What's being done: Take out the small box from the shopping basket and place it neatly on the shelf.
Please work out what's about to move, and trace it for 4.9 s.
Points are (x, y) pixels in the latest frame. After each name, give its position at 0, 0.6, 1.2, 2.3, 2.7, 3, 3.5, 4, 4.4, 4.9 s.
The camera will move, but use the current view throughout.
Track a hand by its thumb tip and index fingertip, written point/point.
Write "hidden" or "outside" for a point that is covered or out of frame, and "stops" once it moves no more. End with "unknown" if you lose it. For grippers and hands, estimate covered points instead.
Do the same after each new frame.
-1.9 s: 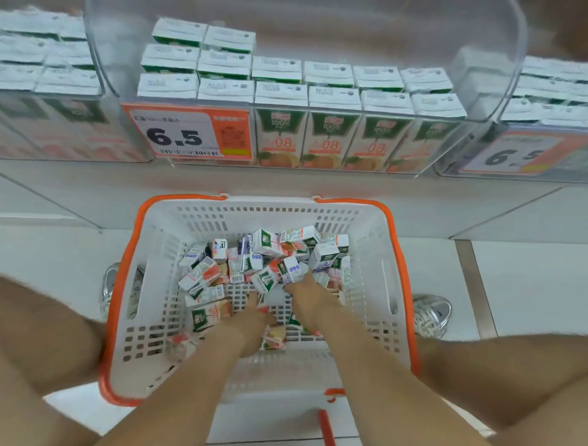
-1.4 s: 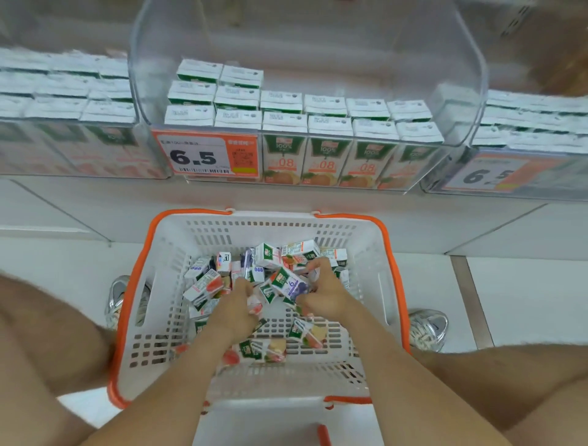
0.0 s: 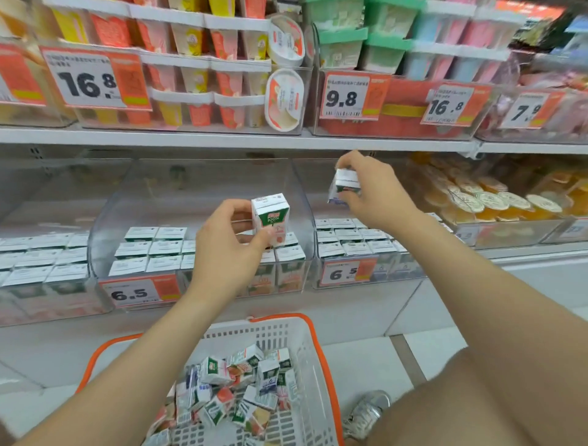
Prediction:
purple grape juice carton: (344, 186) (316, 211) (299, 210) hidden hidden hidden hidden hidden hidden hidden
pink peach juice carton: (271, 219) (277, 223) (185, 223) outside outside stops
pink peach juice carton: hidden hidden hidden hidden hidden hidden hidden outside (135, 442) (79, 421)
pink peach juice carton: hidden hidden hidden hidden hidden outside outside outside (165, 437) (122, 407)
left hand: (271, 228)/(259, 210) (273, 236)/(266, 211) (175, 229)/(181, 202) outside outside (84, 392)/(86, 388) outside outside outside/(131, 437) (89, 383)/(87, 394)
right hand: (343, 194)/(340, 170) (331, 208)/(314, 209) (180, 215)/(178, 199) outside outside (127, 361)/(135, 367) (218, 413)/(215, 421) outside outside/(176, 436) (120, 396)/(128, 364)

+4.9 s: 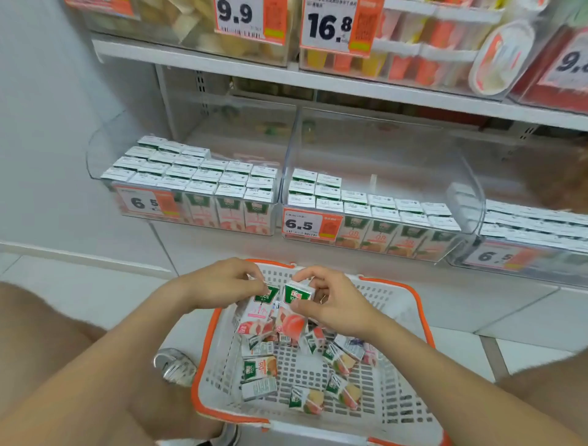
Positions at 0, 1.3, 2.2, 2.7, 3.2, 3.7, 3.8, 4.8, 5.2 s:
pink peach juice carton: (258, 310) (226, 133) (221, 148) (218, 155) stops
pink peach juice carton: (294, 310) (252, 132) (244, 159) stops
pink peach juice carton: (260, 329) (260, 329) (260, 329) (260, 329) (260, 329) (266, 325) (268, 326) (277, 265) (260, 159)
purple grape juice carton: (297, 315) (297, 315) (297, 315) (297, 315) (297, 315) (291, 321) (288, 323) (325, 271) (326, 187)
left hand: (271, 285)/(265, 293) (216, 129)/(225, 113) (228, 169)/(232, 175) (265, 295)/(267, 303) (245, 328)/(247, 327) (262, 330)/(254, 317) (272, 322)/(259, 315) (286, 256)/(281, 247) (260, 143)/(255, 147)
right hand: (291, 302)/(294, 280) (243, 112)/(265, 115) (257, 146)/(246, 142) (323, 297)/(319, 304) (303, 333)/(294, 323) (308, 337)/(287, 314) (295, 328)/(292, 310) (309, 246)/(333, 259) (324, 166)/(327, 155)

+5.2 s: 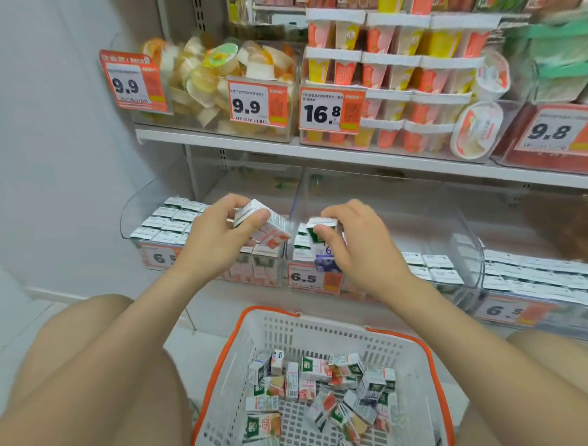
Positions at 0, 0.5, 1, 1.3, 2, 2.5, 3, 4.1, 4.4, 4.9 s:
pink peach juice carton: (264, 223) (273, 196) (276, 209) (277, 217) stops
purple grape juice carton: (325, 245) (335, 204) (351, 211) (409, 226) (500, 239) (501, 243) (503, 248) stops
pink peach juice carton: (321, 407) (321, 407) (321, 407) (321, 407) (321, 407) (321, 407) (321, 407) (324, 402) (330, 389) (339, 364)
purple grape juice carton: (371, 386) (371, 386) (371, 386) (371, 386) (371, 386) (371, 386) hidden (366, 392) (360, 373) (383, 350)
left hand: (264, 210)/(260, 212) (282, 193)/(273, 181) (299, 191)/(307, 196) (412, 225)/(413, 217) (449, 266)/(447, 257) (444, 267)/(438, 267) (346, 385)/(338, 391) (321, 404)/(313, 391) (328, 380)/(330, 372) (330, 356)/(345, 354)
right hand: (321, 227)/(325, 216) (339, 194)/(343, 184) (357, 185)/(354, 189) (409, 201)/(400, 187) (506, 244)/(496, 231) (488, 240)/(471, 242) (389, 378)/(393, 384) (374, 392)/(374, 384) (369, 390)/(363, 372) (381, 347)/(387, 327)

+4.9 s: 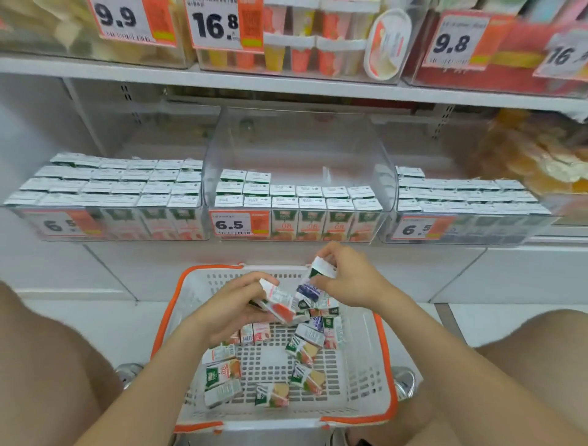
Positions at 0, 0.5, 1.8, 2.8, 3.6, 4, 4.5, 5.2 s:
pink peach juice carton: (277, 302) (304, 261) (371, 174) (161, 146) (80, 138) (78, 150) stops
purple grape juice carton: (315, 281) (347, 251) hidden hidden hidden hidden hidden hidden
left hand: (265, 296)/(278, 291) (319, 265)/(305, 232) (367, 177)/(368, 154) (140, 181)/(136, 167) (104, 188)/(64, 164) (102, 189)/(72, 179) (146, 254)/(133, 257) (198, 362)/(202, 365)
right hand: (312, 278)/(317, 260) (335, 239)/(336, 218) (439, 170)/(431, 159) (170, 148)/(166, 122) (70, 140)/(75, 134) (91, 143)/(90, 145) (131, 194)/(118, 197) (260, 356)/(256, 357)

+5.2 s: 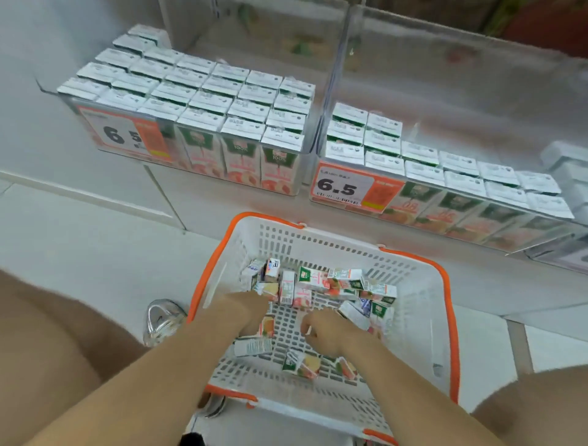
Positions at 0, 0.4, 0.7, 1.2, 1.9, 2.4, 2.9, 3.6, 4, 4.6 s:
pink peach juice carton: (253, 346) (253, 346) (269, 338) (297, 326) (397, 298) (410, 104) (389, 100) (250, 2) outside (176, 44)
orange juice carton: (302, 364) (302, 364) (303, 365) (329, 320) (426, 273) (500, 76) (421, 133) stops
left hand: (245, 320)/(249, 324) (247, 345)/(259, 325) (243, 341)/(253, 334) (282, 317)/(280, 305) (363, 216)/(358, 201) (421, 61)/(390, 57) (399, 63)/(386, 65) (205, 61)/(190, 54) (211, 125)/(172, 83) (214, 127)/(179, 109)
right hand: (312, 333)/(305, 329) (306, 375)/(283, 344) (318, 373)/(295, 364) (316, 295)/(308, 294) (397, 225)/(392, 199) (494, 76)/(490, 36) (436, 137)/(411, 125) (256, 36)/outside (192, 6)/outside (178, 15)/(172, 13)

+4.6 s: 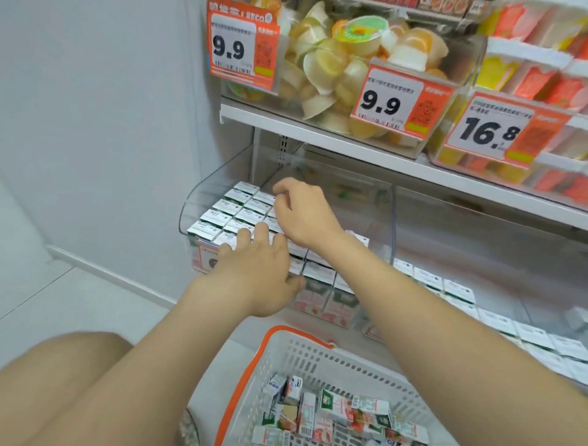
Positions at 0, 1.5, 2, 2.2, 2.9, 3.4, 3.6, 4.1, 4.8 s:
purple grape juice carton: (274, 389) (274, 389) (286, 388) (291, 388) (370, 358) (453, 278) (446, 280) (438, 276) outside
orange juice carton: (370, 406) (361, 409) (357, 417) (351, 404) (432, 410) (508, 306) (517, 278) (480, 299) (479, 299)
left hand: (303, 275)/(274, 255) (275, 418)/(280, 391) (284, 398)/(288, 385) (293, 384)/(296, 376) (422, 352)/(436, 354) (531, 275)/(519, 248) (507, 269)/(503, 261) (494, 270)/(496, 257) outside
right hand: (285, 196)/(277, 190) (370, 434)/(377, 411) (357, 417)/(366, 400) (356, 400)/(360, 382) (451, 383)/(428, 370) (542, 279)/(523, 273) (547, 256)/(535, 249) (501, 301)/(480, 288) outside

